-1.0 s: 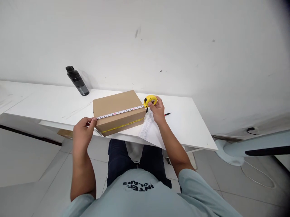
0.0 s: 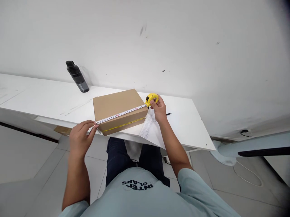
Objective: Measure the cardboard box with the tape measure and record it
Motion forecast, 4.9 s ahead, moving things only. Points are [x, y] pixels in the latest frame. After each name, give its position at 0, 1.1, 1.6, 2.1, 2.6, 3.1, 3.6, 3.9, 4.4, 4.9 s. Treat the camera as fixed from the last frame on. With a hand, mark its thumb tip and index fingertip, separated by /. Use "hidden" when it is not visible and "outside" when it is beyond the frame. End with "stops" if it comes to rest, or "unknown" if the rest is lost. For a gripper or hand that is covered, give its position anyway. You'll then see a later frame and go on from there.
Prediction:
cardboard box with yellow tape: [120, 111] [120, 111] [120, 111] [116, 109] [111, 108] [125, 110] stops
yellow tape measure: [152, 100] [140, 132] [154, 129] [160, 127] [154, 126] [151, 127] [142, 138] [142, 135] [164, 109] [152, 111]
left hand: [96, 126]/[96, 126] [134, 141]/[128, 136] [148, 133]/[143, 119] [145, 110]/[138, 105] [134, 118]/[133, 112] [108, 129]/[115, 121] [129, 142]/[135, 140] [127, 143]/[133, 142] [90, 123]/[93, 118] [106, 126]/[109, 119]
right hand: [150, 100]/[153, 95] [138, 137]/[139, 122] [151, 132]/[154, 122] [160, 127]/[160, 123] [154, 126]/[154, 122] [152, 128]/[151, 123] [141, 144]/[143, 135] [137, 143]/[143, 134] [162, 113]/[168, 104] [151, 114]/[155, 104]

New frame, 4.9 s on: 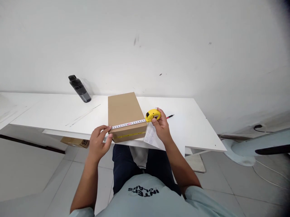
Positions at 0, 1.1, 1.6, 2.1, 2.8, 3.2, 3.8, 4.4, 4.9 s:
cardboard box with yellow tape: [126, 116] [126, 116] [126, 116] [126, 116] [126, 116] [128, 114] [132, 118] [127, 120] [132, 114]
yellow tape measure: [153, 115] [154, 116] [155, 117] [155, 119] [147, 142] [140, 144] [147, 140] [152, 141] [137, 161]
left hand: [109, 134]/[111, 126] [110, 134]/[110, 130] [110, 134]/[109, 130] [113, 134]/[112, 134] [128, 144]/[124, 135] [111, 137]/[113, 127] [121, 143]/[120, 136] [135, 151]/[132, 137] [127, 130]/[128, 125]
right hand: [153, 118]/[155, 108] [154, 120]/[157, 110] [154, 120]/[157, 110] [155, 124]/[158, 112] [147, 146]/[151, 127] [142, 145]/[145, 128] [148, 140]/[153, 126] [155, 139]/[151, 136] [139, 159]/[134, 154]

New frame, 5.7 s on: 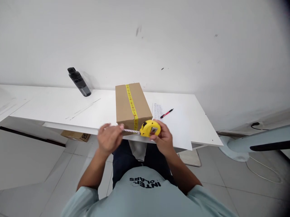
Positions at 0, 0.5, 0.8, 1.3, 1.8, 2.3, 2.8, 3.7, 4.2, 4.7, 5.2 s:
yellow tape measure: [150, 128] [164, 102] [157, 102] [158, 102] [160, 102] [158, 103] [158, 103] [157, 122] [152, 144] [146, 144] [145, 149]
red and black pen: [167, 113] [167, 113] [167, 113] [167, 113] [167, 113] [167, 113] [167, 113] [167, 113] [167, 113] [167, 113] [164, 106]
left hand: [119, 132]/[124, 128] [106, 120]/[107, 117] [113, 125]/[114, 113] [125, 125]/[118, 111] [124, 124]/[117, 111] [124, 124]/[117, 111] [124, 124]/[118, 112] [132, 138]/[128, 132] [149, 152]/[146, 146] [147, 149]/[144, 148] [146, 153]/[144, 150]
right hand: [149, 134]/[153, 121] [165, 103]/[163, 97] [159, 105]/[161, 95] [159, 106]/[162, 96] [161, 105]/[164, 96] [159, 106]/[161, 96] [160, 106]/[161, 96] [160, 125]/[159, 113] [154, 143]/[152, 140] [175, 109]/[177, 100] [170, 111]/[168, 110]

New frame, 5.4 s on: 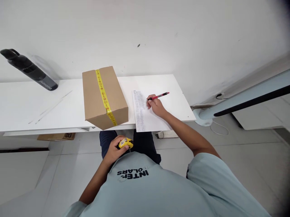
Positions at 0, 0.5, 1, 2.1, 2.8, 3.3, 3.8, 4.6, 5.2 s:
yellow tape measure: [126, 143] [119, 142] [109, 146] [106, 145] [83, 97] [92, 102] stops
red and black pen: [159, 96] [155, 108] [158, 104] [156, 105] [155, 104] [155, 105] [155, 104] [156, 104] [153, 103]
left hand: [128, 145]/[127, 141] [118, 138]/[120, 135] [110, 141]/[109, 140] [105, 140]/[105, 139] [82, 95]/[80, 86] [93, 97]/[92, 90] [93, 98]/[92, 91] [92, 98]/[90, 89] [92, 100]/[92, 89]
right hand: [147, 97]/[147, 100] [144, 102]/[145, 106] [146, 100]/[151, 107] [145, 102]/[150, 108] [145, 103]/[150, 108] [145, 103]/[152, 108] [146, 102]/[152, 107] [147, 102]/[154, 107] [149, 100]/[149, 99]

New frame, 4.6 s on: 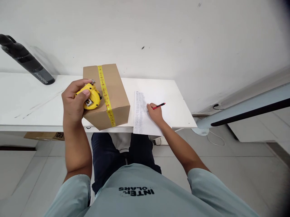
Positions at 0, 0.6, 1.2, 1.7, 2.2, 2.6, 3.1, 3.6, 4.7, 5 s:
cardboard box with yellow tape: [106, 96] [106, 96] [106, 96] [106, 96] [106, 96] [106, 96] [106, 96] [106, 96] [106, 96] [97, 94]
yellow tape measure: [89, 96] [90, 95] [92, 95] [55, 120] [126, 133] [130, 113] [136, 91] [137, 91] [141, 118] [169, 110]
red and black pen: [157, 107] [154, 105] [149, 100] [135, 102] stops
white paper sheet with writing: [149, 113] [149, 113] [150, 112] [143, 113] stops
left hand: [90, 91]/[88, 82] [89, 92]/[90, 81] [93, 86]/[93, 82] [33, 140]/[34, 96] [129, 147]/[128, 130] [96, 127]/[99, 125] [77, 118]/[80, 110] [88, 119]/[85, 110] [132, 130]/[126, 126] [124, 106]/[114, 100]
right hand: [148, 104]/[154, 110] [150, 102]/[150, 101] [155, 102]/[156, 96] [142, 126]/[145, 105] [134, 143]/[129, 124] [132, 113]/[132, 104] [137, 94]/[141, 81] [135, 94]/[139, 81] [143, 125]/[143, 102] [172, 109]/[176, 104]

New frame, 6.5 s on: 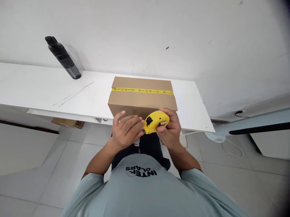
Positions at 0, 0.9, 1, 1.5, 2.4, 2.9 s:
yellow tape measure: [156, 121] [191, 99] [190, 99] [191, 98] [182, 118] [184, 115]
left hand: [143, 130]/[141, 120] [96, 103]/[98, 99] [101, 104]/[104, 100] [111, 107]/[111, 97] [149, 125]/[156, 122] [156, 120]/[160, 107]
right hand: [161, 126]/[163, 109] [188, 100]/[196, 89] [187, 101]/[194, 90] [185, 102]/[194, 92] [180, 123]/[189, 110] [188, 115]/[188, 107]

